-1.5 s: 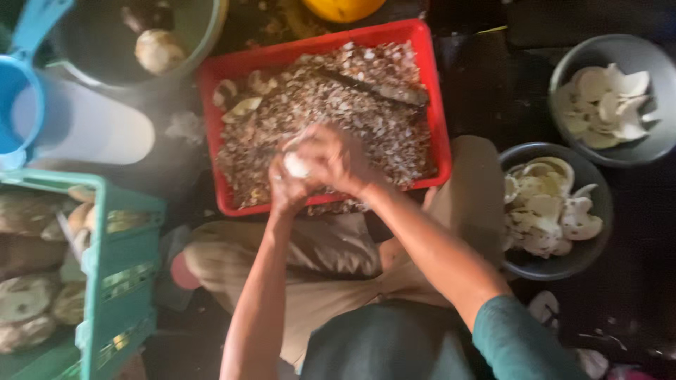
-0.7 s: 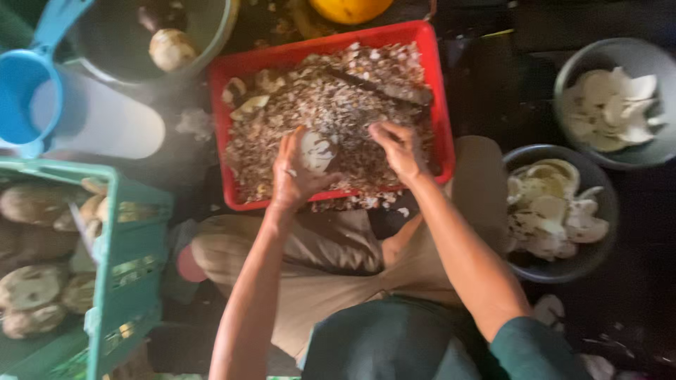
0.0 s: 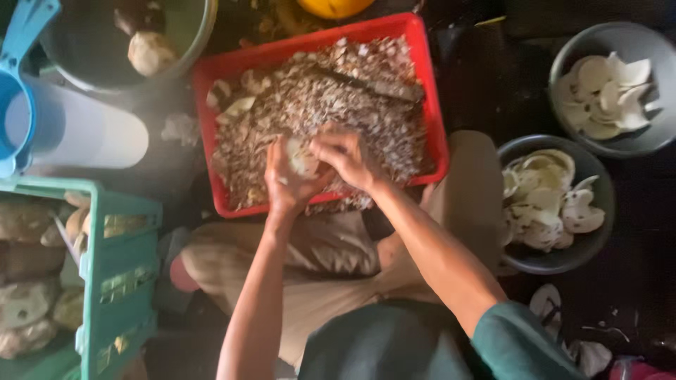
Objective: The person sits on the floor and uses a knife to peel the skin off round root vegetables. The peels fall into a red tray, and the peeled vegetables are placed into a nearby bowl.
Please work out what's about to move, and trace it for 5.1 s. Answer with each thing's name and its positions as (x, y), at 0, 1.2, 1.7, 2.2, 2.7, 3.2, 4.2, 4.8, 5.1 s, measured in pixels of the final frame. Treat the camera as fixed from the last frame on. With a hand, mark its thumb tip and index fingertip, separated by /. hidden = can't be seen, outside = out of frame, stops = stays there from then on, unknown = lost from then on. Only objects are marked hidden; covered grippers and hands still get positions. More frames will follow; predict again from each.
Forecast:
small peeling knife: hidden (334, 134) (301, 126) (306, 130) (325, 131) (325, 120) (304, 118) (281, 145) (295, 143)
left hand: (332, 167)/(291, 132) (331, 178)/(291, 129) (331, 166)/(292, 130) (333, 160)/(297, 132) (330, 150)/(290, 129) (331, 169)/(277, 130) (334, 166)/(298, 140) (330, 164)/(304, 133) (323, 162)/(296, 145)
right hand: (316, 144)/(316, 141) (337, 137)/(333, 131) (314, 138)/(312, 137) (318, 138)/(315, 131) (317, 140)/(313, 133) (333, 128)/(330, 128) (317, 137)/(315, 136) (310, 142)/(306, 141) (317, 150)/(312, 137)

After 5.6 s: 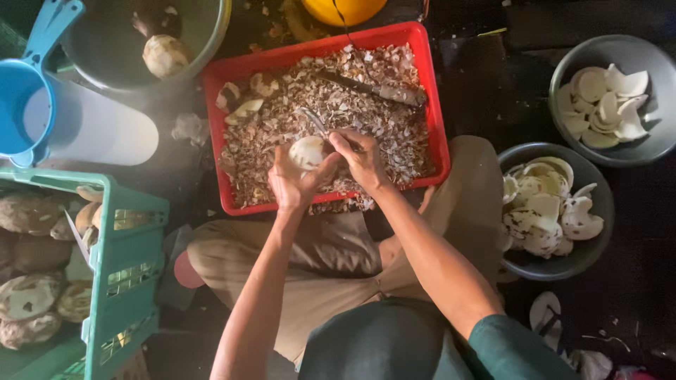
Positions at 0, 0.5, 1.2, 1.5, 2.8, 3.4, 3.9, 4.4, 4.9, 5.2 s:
round white and brown partly peeled vegetable: (308, 154) (310, 156) (308, 168) (316, 161) (307, 161) (314, 156) (317, 166) (301, 164) (309, 159) (309, 154)
small peeling knife: (318, 123) (337, 119) (283, 159) (300, 140) (287, 143) (307, 128) (305, 140) (309, 134) (286, 135) (299, 137)
left hand: (335, 160)/(300, 150) (337, 173)/(302, 147) (332, 170)/(308, 145) (334, 175)/(305, 155) (333, 165)/(293, 131) (330, 164)/(288, 138) (332, 174)/(299, 139) (327, 173)/(296, 150) (329, 172)/(298, 143) (325, 154)/(300, 137)
right hand: (333, 139)/(329, 138) (345, 138)/(341, 137) (309, 149)/(306, 150) (310, 154)/(305, 150) (312, 147)/(309, 143) (313, 150)/(310, 149) (312, 149)/(309, 151) (322, 145)/(318, 144) (307, 155)/(308, 155) (311, 155)/(307, 147)

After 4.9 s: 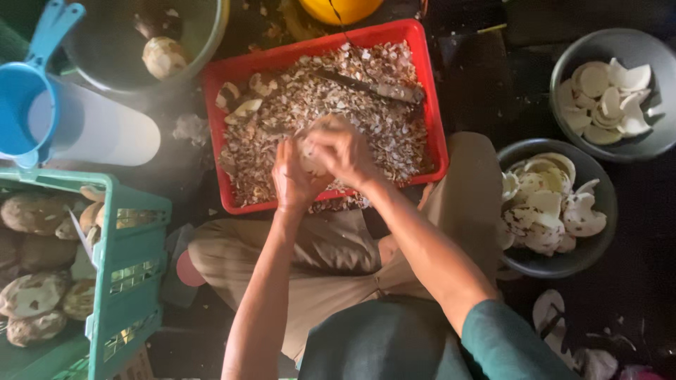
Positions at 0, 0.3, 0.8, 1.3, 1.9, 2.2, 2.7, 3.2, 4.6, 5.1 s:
small peeling knife: (287, 132) (300, 134) (341, 128) (320, 144) (283, 150) (293, 130) (299, 127) (322, 109) hidden (292, 128)
left hand: (331, 170)/(300, 140) (326, 151)/(302, 135) (323, 175)/(303, 129) (332, 169)/(303, 143) (329, 167)/(309, 142) (331, 167)/(300, 142) (330, 163)/(299, 137) (324, 162)/(299, 128) (323, 154)/(300, 121) (332, 165)/(311, 134)
right hand: (308, 152)/(310, 153) (312, 152)/(309, 145) (351, 133)/(346, 131) (333, 152)/(332, 150) (311, 146)/(308, 144) (316, 149)/(312, 140) (320, 144)/(318, 140) (338, 127)/(333, 124) (323, 139)/(319, 128) (305, 137)/(305, 129)

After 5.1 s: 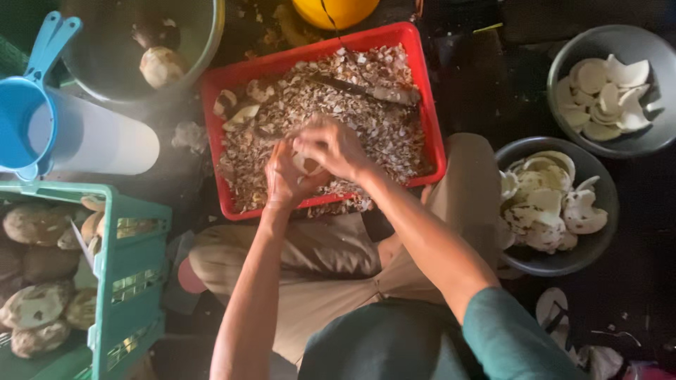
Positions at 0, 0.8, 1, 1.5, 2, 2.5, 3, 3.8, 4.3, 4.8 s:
small peeling knife: (281, 136) (317, 118) (312, 143) (292, 147) (297, 131) (291, 136) (306, 137) (282, 156) (282, 139) (298, 144)
left hand: (323, 171)/(301, 141) (316, 176)/(288, 140) (324, 175)/(283, 138) (315, 169)/(292, 144) (322, 178)/(294, 142) (323, 181)/(291, 146) (311, 171)/(286, 143) (312, 165)/(283, 137) (325, 179)/(295, 146) (333, 177)/(298, 142)
right hand: (294, 144)/(294, 137) (328, 136)/(322, 139) (317, 153)/(316, 154) (301, 158)/(298, 147) (297, 143)/(298, 143) (299, 149)/(299, 148) (310, 150)/(307, 139) (308, 157)/(307, 155) (295, 148)/(293, 146) (311, 149)/(308, 148)

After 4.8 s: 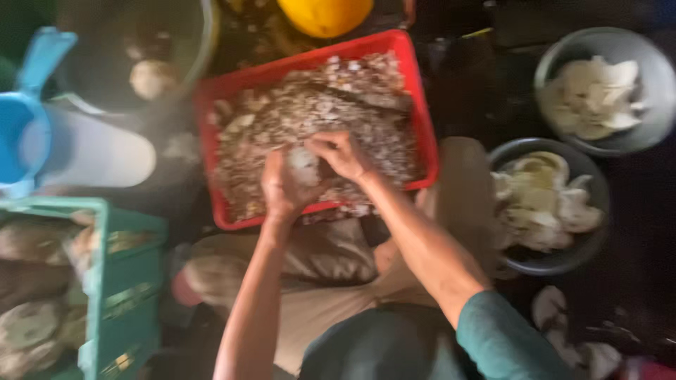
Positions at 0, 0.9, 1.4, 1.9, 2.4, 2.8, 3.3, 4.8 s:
small peeling knife: (296, 145) (284, 145) (284, 158) (287, 148) (296, 135) (303, 131) (286, 155) (267, 153)
left hand: (331, 177)/(296, 143) (326, 175)/(279, 146) (321, 164)/(283, 130) (317, 160)/(277, 135) (322, 168)/(278, 140) (318, 168)/(278, 134) (323, 175)/(282, 138) (324, 178)/(293, 147)
right hand: (309, 150)/(306, 148) (305, 144)/(309, 151) (307, 156)/(304, 157) (308, 146)/(304, 143) (313, 146)/(311, 142) (315, 148)/(314, 145) (312, 158)/(310, 159) (296, 156)/(293, 150)

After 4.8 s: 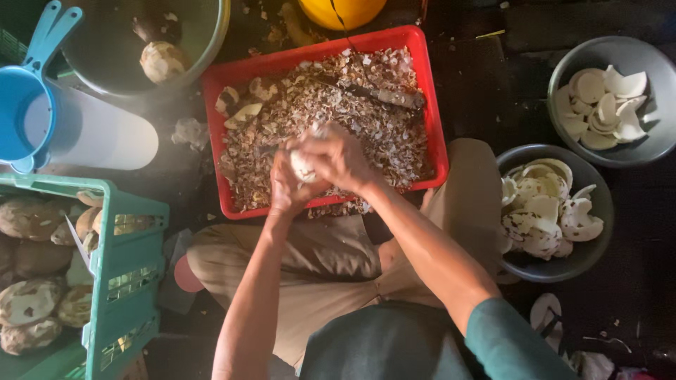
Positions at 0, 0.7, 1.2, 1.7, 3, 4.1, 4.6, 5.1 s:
small peeling knife: (277, 149) (289, 143) (307, 128) (308, 135) (311, 130) (298, 144) (308, 135) (300, 143)
left hand: (332, 176)/(302, 145) (335, 172)/(303, 143) (331, 177)/(289, 130) (330, 174)/(288, 140) (335, 163)/(298, 137) (334, 164)/(303, 151) (332, 170)/(309, 144) (330, 177)/(302, 144)
right hand: (305, 153)/(302, 148) (313, 152)/(310, 145) (320, 151)/(315, 150) (313, 150)/(312, 145) (321, 147)/(318, 140) (313, 152)/(309, 145) (320, 143)/(317, 138) (312, 153)/(311, 149)

